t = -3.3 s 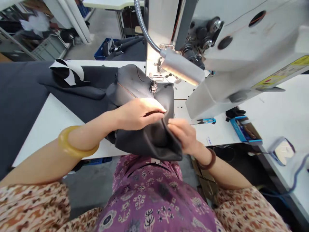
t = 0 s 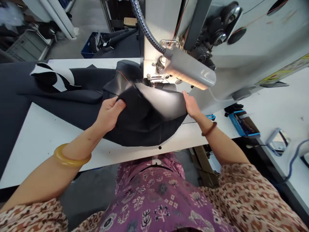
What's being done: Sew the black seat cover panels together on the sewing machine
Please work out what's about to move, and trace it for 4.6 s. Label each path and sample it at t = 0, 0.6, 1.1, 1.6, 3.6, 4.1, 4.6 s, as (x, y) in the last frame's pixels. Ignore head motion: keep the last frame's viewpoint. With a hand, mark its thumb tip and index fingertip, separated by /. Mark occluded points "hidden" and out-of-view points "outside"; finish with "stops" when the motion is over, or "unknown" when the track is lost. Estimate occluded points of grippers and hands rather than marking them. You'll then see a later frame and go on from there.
black leather seat cover: (128, 106) (125, 109) (120, 109) (117, 107) hidden (105, 123) (108, 122)
left hand: (124, 100)/(126, 108) (130, 115)/(126, 121) (143, 137)/(142, 140) (128, 124)/(148, 116) unknown
right hand: (182, 92)/(177, 103) (148, 125)/(163, 127) (174, 137)/(176, 141) (183, 116)/(175, 112) (175, 109)/(174, 111) (169, 123)/(178, 113) (157, 113)/(168, 108)

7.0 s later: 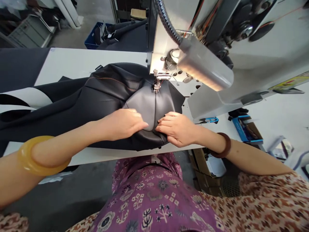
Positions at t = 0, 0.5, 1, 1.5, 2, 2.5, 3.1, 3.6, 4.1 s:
black leather seat cover: (111, 103) (111, 105) (109, 108) (111, 117) (113, 99) (113, 113) (114, 97) stops
right hand: (165, 135)/(159, 132) (156, 128)/(160, 130) (153, 141)/(155, 129) (156, 138)/(160, 132) (168, 108)/(165, 111) unknown

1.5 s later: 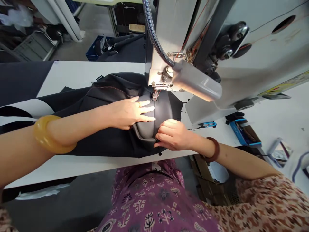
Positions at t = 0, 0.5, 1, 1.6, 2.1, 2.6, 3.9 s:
black leather seat cover: (113, 126) (115, 109) (115, 121) (116, 106) (116, 108) (116, 108) (115, 125)
left hand: (131, 122)/(153, 121) (133, 122)/(150, 121) (130, 109)/(149, 110) (140, 122)/(151, 118) (141, 125)/(154, 120) (142, 121)/(151, 120) (145, 113)/(150, 108)
right hand: (158, 145)/(161, 139) (168, 115)/(165, 118) unknown

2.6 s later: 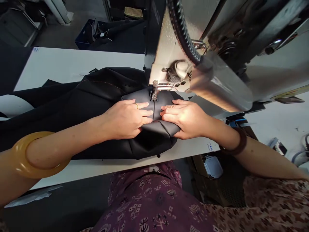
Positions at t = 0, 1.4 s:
black leather seat cover: (109, 110) (107, 131)
left hand: (140, 125)/(150, 123) (144, 116)/(148, 110)
right hand: (170, 129)/(164, 123) (168, 114)/(158, 99)

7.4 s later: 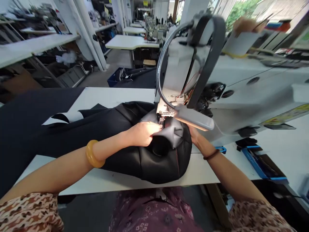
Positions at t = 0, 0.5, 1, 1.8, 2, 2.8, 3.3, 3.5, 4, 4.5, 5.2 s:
black leather seat cover: (123, 135) (124, 152) (122, 153) (122, 133) (123, 136) (126, 134) (125, 133) (126, 133) (125, 141) (125, 163) (134, 161)
right hand: (179, 121)/(174, 125) (164, 134)/(154, 135) (164, 140)/(158, 134) (180, 124)/(179, 123) unknown

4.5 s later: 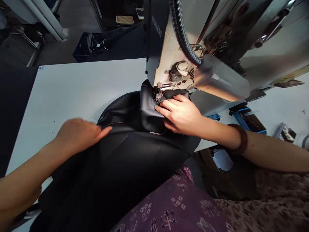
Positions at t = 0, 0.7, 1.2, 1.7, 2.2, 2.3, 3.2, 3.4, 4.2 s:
black leather seat cover: (123, 155) (133, 151) (138, 153) (131, 155) (134, 154) (134, 155) (137, 157) (129, 158) (135, 157)
left hand: (112, 130)/(96, 138) (147, 106)/(151, 110) (147, 107)/(150, 111) (147, 109)/(155, 107) (148, 109)/(151, 105) (148, 109)/(152, 105) (151, 108)/(151, 100) (153, 110)/(153, 105) (151, 108)/(153, 101)
right hand: (163, 121)/(156, 108) (168, 109)/(161, 108) (171, 106)/(162, 107) (161, 123)/(159, 113) (165, 115)/(161, 111) (165, 114)/(161, 110) (162, 117)/(164, 108) (158, 118)/(161, 114) (162, 112)/(162, 108)

